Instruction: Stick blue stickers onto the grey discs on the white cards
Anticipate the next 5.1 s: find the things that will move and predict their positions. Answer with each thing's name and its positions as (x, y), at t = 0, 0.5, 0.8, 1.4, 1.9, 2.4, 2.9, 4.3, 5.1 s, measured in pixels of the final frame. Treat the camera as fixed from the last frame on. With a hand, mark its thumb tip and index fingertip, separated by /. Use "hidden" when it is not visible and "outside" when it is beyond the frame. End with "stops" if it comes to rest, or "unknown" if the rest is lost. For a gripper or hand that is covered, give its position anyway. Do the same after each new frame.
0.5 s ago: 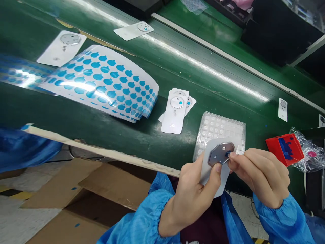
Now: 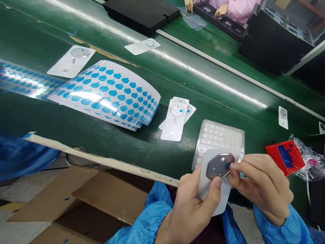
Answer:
white card with grey disc: (217, 180) (218, 181) (218, 182) (223, 180) (212, 150) (215, 156) (228, 148) (226, 162) (230, 163)
left hand: (219, 175)/(226, 171) (222, 176)/(233, 166) (225, 177)/(233, 164) (226, 178)/(229, 179) (217, 148)/(211, 141) (224, 149)/(217, 143) (232, 151)/(230, 144) (228, 163)/(241, 152) (229, 167)/(242, 153)
right hand: (233, 163)/(232, 168) (235, 162)/(234, 171) (237, 161)/(233, 172) (238, 162)/(239, 156) (215, 164)/(223, 144) (219, 164)/(230, 145) (223, 162)/(240, 147) (236, 154)/(237, 159) (238, 157)/(240, 164)

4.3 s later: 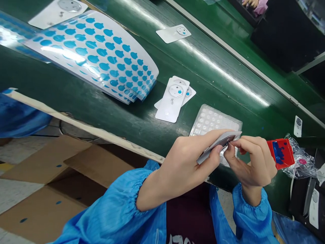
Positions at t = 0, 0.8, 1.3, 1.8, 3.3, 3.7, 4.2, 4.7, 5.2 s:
white card with grey disc: (218, 146) (220, 148) (219, 158) (215, 151) hidden (198, 156) (201, 152) (203, 148) (205, 155)
left hand: (220, 147)/(236, 138) (221, 151)/(236, 138) (220, 158)/(236, 135) (215, 160)/(227, 136) unknown
right hand: (230, 140)/(230, 144) (232, 144)/(232, 149) (235, 144)/(235, 151) (230, 147)/(231, 154) (279, 152)/(279, 146) (217, 131)/(215, 130) (219, 138)/(221, 135) (215, 136)/(214, 136) (215, 141)/(213, 141)

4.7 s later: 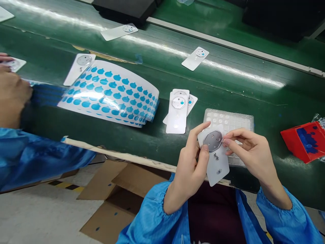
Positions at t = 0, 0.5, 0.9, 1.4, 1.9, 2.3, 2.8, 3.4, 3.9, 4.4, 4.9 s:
white card with grey disc: (214, 154) (218, 160) (228, 164) (248, 115) (264, 76) stops
white card with grey disc: (195, 58) (195, 58) (195, 58) (195, 58) (238, 41) (260, 152) (247, 158) (249, 150) (242, 154) (208, 148) (202, 150)
left hand: (208, 143)/(209, 124) (212, 151)/(214, 129) (237, 146)/(226, 130) unknown
right hand: (223, 140)/(223, 140) (225, 145)/(223, 145) (245, 144)/(246, 149) (279, 138)/(264, 138) (272, 136)/(263, 136) (265, 137)/(268, 131) (256, 147)/(254, 146) (251, 148)/(253, 150) (299, 143)/(299, 148) (302, 138)/(311, 129) (228, 130)/(222, 129)

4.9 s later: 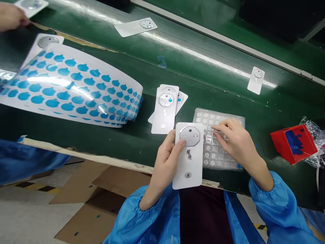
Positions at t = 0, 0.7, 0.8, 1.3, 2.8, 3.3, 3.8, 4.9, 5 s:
white card with grey disc: (188, 155) (198, 153) (202, 151) (214, 152) (209, 61) (224, 62) stops
white card with grey disc: (136, 27) (136, 27) (136, 27) (136, 27) (136, 27) (181, 18) (246, 84) (230, 164) (229, 164)
left hand: (186, 138)/(189, 136) (195, 137)/(201, 138) (200, 137)/(205, 136) (212, 142)/(218, 138) (215, 41)/(210, 44) (192, 19)/(184, 17) (229, 73)/(228, 77) (232, 155)/(232, 163) (233, 156)/(228, 166)
right hand: (218, 133)/(213, 131) (220, 139)/(221, 135) (221, 140)/(222, 136) (225, 140)/(224, 139) unknown

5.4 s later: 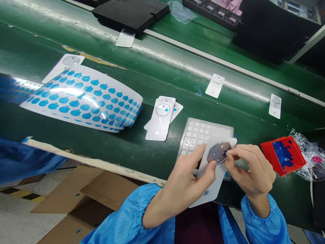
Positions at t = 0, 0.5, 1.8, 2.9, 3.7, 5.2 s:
white card with grey disc: (213, 171) (212, 172) (216, 158) (214, 158) (209, 167) (202, 180)
left hand: (215, 161)/(215, 166) (215, 160)/(217, 164) (223, 156)/(222, 133) (224, 157)/(230, 135) (213, 158)/(224, 149) (212, 159)/(207, 167)
right hand: (229, 150)/(226, 155) (229, 150)/(227, 154) (223, 167)/(216, 155) (226, 164)/(225, 147) (225, 152)/(224, 157) (224, 167)/(215, 166)

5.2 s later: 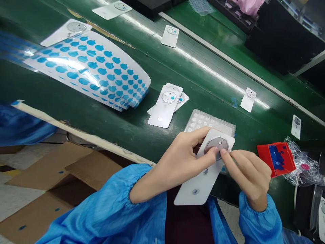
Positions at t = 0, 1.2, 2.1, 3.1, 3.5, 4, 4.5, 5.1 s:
white card with grey disc: (205, 167) (232, 159) (221, 147) (206, 162) (210, 164) (212, 166) (212, 169) (212, 170)
left hand: (218, 149)/(213, 155) (219, 165)/(246, 151) (216, 152)/(241, 138) (220, 140)/(218, 147) (220, 145)/(216, 155) (221, 148)/(225, 153) (223, 150)/(232, 150) (222, 149)/(229, 151)
right hand: (226, 159)/(218, 156) (232, 155)/(233, 157) (226, 151)/(223, 153) (229, 146)/(227, 145) (227, 146)/(227, 149) (227, 151)/(226, 153) (229, 154)/(229, 158) (230, 157)/(228, 160)

